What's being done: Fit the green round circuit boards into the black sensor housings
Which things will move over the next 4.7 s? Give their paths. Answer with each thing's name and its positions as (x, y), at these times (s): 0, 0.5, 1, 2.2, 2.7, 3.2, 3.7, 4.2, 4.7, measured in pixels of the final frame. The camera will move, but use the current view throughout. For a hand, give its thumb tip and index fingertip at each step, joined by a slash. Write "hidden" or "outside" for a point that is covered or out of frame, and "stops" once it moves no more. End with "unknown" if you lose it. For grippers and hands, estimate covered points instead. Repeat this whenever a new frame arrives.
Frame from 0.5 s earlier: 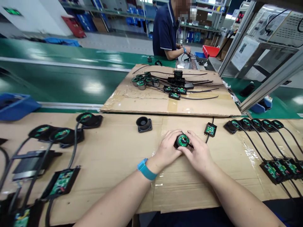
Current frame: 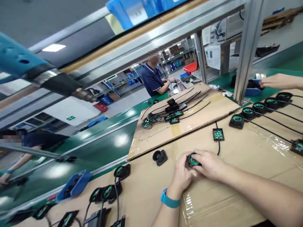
black sensor housing: (193, 161) (195, 157) (194, 159) (199, 157) (212, 147) (221, 139) (230, 128) stops
green round circuit board with cable and box: (194, 160) (196, 156) (195, 157) (199, 154) (212, 145) (223, 137) (231, 126) stops
black sensor housing: (160, 157) (160, 157) (160, 157) (160, 157) (160, 157) (172, 151) (180, 153) stops
green round circuit board with cable and box: hidden hidden hidden hidden hidden hidden hidden (146, 125) (156, 126)
left hand: (199, 176)/(194, 155) (176, 169)/(181, 151) (195, 160)/(187, 152) (205, 167)/(199, 151) (186, 154)/(178, 144) (176, 151)/(170, 145) (184, 153)/(177, 144) (187, 153)/(180, 147) (186, 152)/(180, 148)
right hand: (195, 168)/(191, 160) (192, 164)/(192, 157) (204, 152)/(212, 147) unknown

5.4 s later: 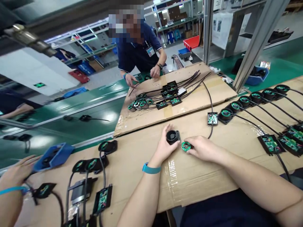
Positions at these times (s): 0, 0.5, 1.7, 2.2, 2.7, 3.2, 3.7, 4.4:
black sensor housing: (173, 136) (174, 136) (179, 139) (179, 142) (179, 140) (181, 140) (180, 144) (179, 141)
green round circuit board with cable and box: (186, 146) (189, 141) (181, 138) (180, 141) (180, 138) (182, 139) (179, 143) (179, 138)
left hand: (180, 140)/(171, 126) (180, 139)/(172, 129) (182, 142)/(178, 134) (183, 143)/(178, 135) (184, 142)/(179, 133) (166, 144)/(167, 129) (153, 136)/(162, 131) (184, 140)/(178, 137)
right hand: (188, 151)/(183, 144) (189, 147)/(187, 140) (179, 145)/(180, 134) (181, 146)/(176, 134) (180, 146)/(179, 134) (177, 147)/(181, 140) (179, 147)/(180, 143) (193, 127)/(197, 122)

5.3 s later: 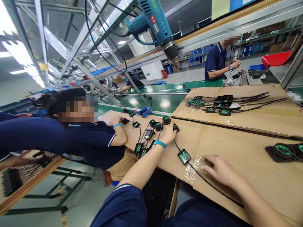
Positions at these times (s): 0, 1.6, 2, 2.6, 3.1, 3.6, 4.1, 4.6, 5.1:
assembled black sensor with cable: (149, 134) (137, 134) (155, 133) (196, 130) (222, 147) (220, 146) (218, 146) (203, 135) (197, 132)
left hand: (176, 131)/(175, 124) (137, 139)/(134, 138) unknown
right hand: (203, 166)/(201, 160) (209, 156)/(208, 154) (209, 156)/(208, 154) (213, 147)/(212, 143) (218, 157)/(218, 145) (217, 154)/(218, 143) (222, 152)/(219, 139) (230, 148)/(225, 140) (229, 145)/(227, 141)

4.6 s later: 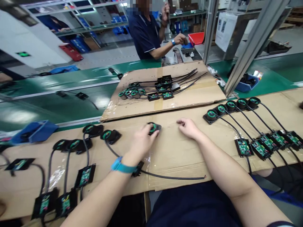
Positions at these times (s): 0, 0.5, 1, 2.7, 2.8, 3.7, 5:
assembled black sensor with cable: (153, 129) (146, 127) (79, 136) hidden (98, 129) (93, 137) (93, 137)
left hand: (160, 130)/(157, 127) (149, 129)/(144, 128) (87, 131)/(79, 135) unknown

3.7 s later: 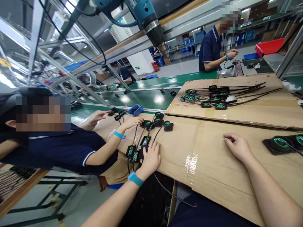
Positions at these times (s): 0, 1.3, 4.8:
left hand: (157, 155)/(160, 144) (99, 173)/(97, 171) unknown

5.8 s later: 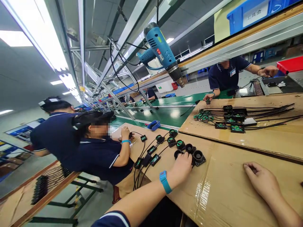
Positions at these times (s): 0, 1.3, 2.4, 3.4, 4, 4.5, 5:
black sensor housing: hidden (225, 159) hidden (242, 172) (239, 170) (238, 170) (233, 166)
green round circuit board with cable and box: hidden (203, 118) (248, 175) (244, 171) (241, 170) (239, 168) (235, 164)
left hand: (191, 166)/(191, 159) (229, 163)/(223, 154) unknown
right hand: (246, 166)/(244, 167) (204, 120)/(204, 118) (243, 176)/(250, 175) (236, 173)/(240, 160) (237, 176)/(241, 163) (239, 179)/(235, 164) (232, 169)/(232, 160)

